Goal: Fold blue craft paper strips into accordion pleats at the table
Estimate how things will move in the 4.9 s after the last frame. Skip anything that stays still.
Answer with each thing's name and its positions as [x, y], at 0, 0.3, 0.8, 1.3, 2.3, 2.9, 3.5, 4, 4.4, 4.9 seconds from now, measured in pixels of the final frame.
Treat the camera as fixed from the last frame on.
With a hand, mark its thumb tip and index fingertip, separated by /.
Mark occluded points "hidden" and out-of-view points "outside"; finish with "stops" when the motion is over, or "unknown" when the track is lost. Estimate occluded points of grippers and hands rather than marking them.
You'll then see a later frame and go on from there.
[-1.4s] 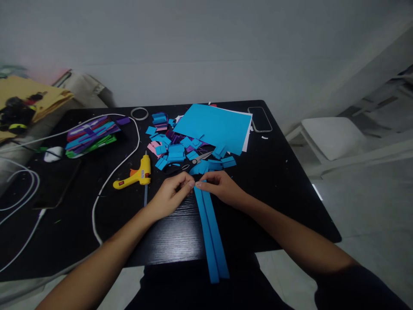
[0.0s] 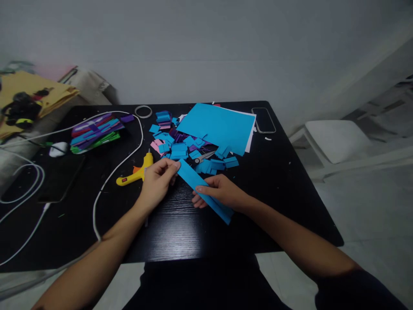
long blue paper strip: [203, 190] [203, 191] [195, 183] [188, 173] [198, 186] [200, 198] [200, 191] stops
left hand: [182, 164]/[180, 172] [196, 176]/[189, 188] [191, 174]/[189, 186] [187, 170]/[186, 181] [189, 187]/[183, 189] [194, 212]/[200, 206] [193, 200]/[195, 201] stops
right hand: [193, 190]/[193, 196] [194, 190]/[194, 197] [199, 190]/[199, 197] [200, 185]/[201, 190] [218, 181]/[216, 179] [216, 207]/[208, 205] [212, 196]/[212, 201] [213, 197]/[208, 197] stops

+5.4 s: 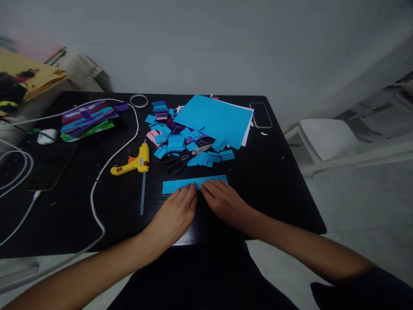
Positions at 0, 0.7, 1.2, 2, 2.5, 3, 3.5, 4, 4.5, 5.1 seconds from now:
long blue paper strip: [195, 183] [195, 183] [196, 181] [198, 180] [195, 181] [194, 183] [187, 182] [186, 183] [190, 183] [196, 184]
left hand: [188, 204]/[198, 190] [188, 203]/[199, 189] [191, 193]/[194, 196] [196, 189]/[199, 193] [196, 193]/[202, 192] [181, 196]/[188, 191] [177, 195]/[184, 192] [168, 192]/[178, 189] [171, 197]/[180, 187] [173, 201]/[185, 185]
right hand: [208, 194]/[200, 191] [226, 193]/[217, 184] [216, 188]/[211, 191] [217, 187]/[211, 190] [215, 193]/[207, 188] [203, 198]/[202, 183] [193, 189]/[192, 194] [189, 192]/[185, 193] [195, 191]/[187, 190] [213, 193]/[203, 185]

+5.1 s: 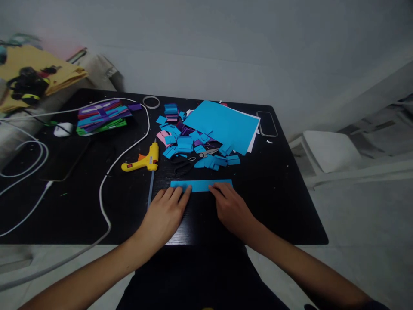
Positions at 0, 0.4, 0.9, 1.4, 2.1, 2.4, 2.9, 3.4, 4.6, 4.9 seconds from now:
long blue paper strip: [201, 186] [201, 186] [201, 186] [202, 183] [199, 185] [199, 184] [200, 185] [199, 185] [202, 209] [194, 200]
left hand: [178, 201]/[190, 186] [183, 199]/[183, 187] [187, 205]/[185, 188] [184, 204]/[185, 189] [194, 203]/[185, 186] [211, 205]/[216, 190] [192, 211]/[190, 188] [176, 203]/[177, 191] [204, 178]/[198, 165] [198, 165]/[198, 167]
right hand: [217, 196]/[207, 187] [225, 197]/[216, 187] [225, 198]/[221, 187] [182, 213]/[185, 188] [216, 206]/[220, 184] [217, 206]/[219, 186] [216, 206]/[220, 184] [219, 200]/[219, 185] [199, 179]/[200, 179] [204, 169]/[204, 172]

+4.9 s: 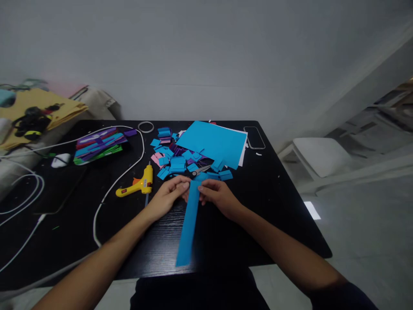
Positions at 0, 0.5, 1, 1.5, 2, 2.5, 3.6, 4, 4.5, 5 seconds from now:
long blue paper strip: [189, 221] [184, 225] [180, 228] [174, 228] [173, 224] [174, 220] [174, 224] [174, 228] stops
left hand: [191, 185]/[193, 186] [195, 186]/[195, 197] [197, 194]/[196, 202] [197, 193]/[197, 205] [198, 198]/[199, 206] [201, 200]/[193, 207] [200, 196]/[195, 204] [200, 194]/[196, 203] [198, 192]/[194, 203] [198, 192]/[194, 199]
right hand: [197, 188]/[198, 190] [199, 191]/[201, 190] [198, 193]/[201, 192] [196, 200]/[198, 197] [199, 195]/[197, 195] [199, 192]/[198, 189] [199, 192]/[199, 189] [197, 194]/[198, 193] stops

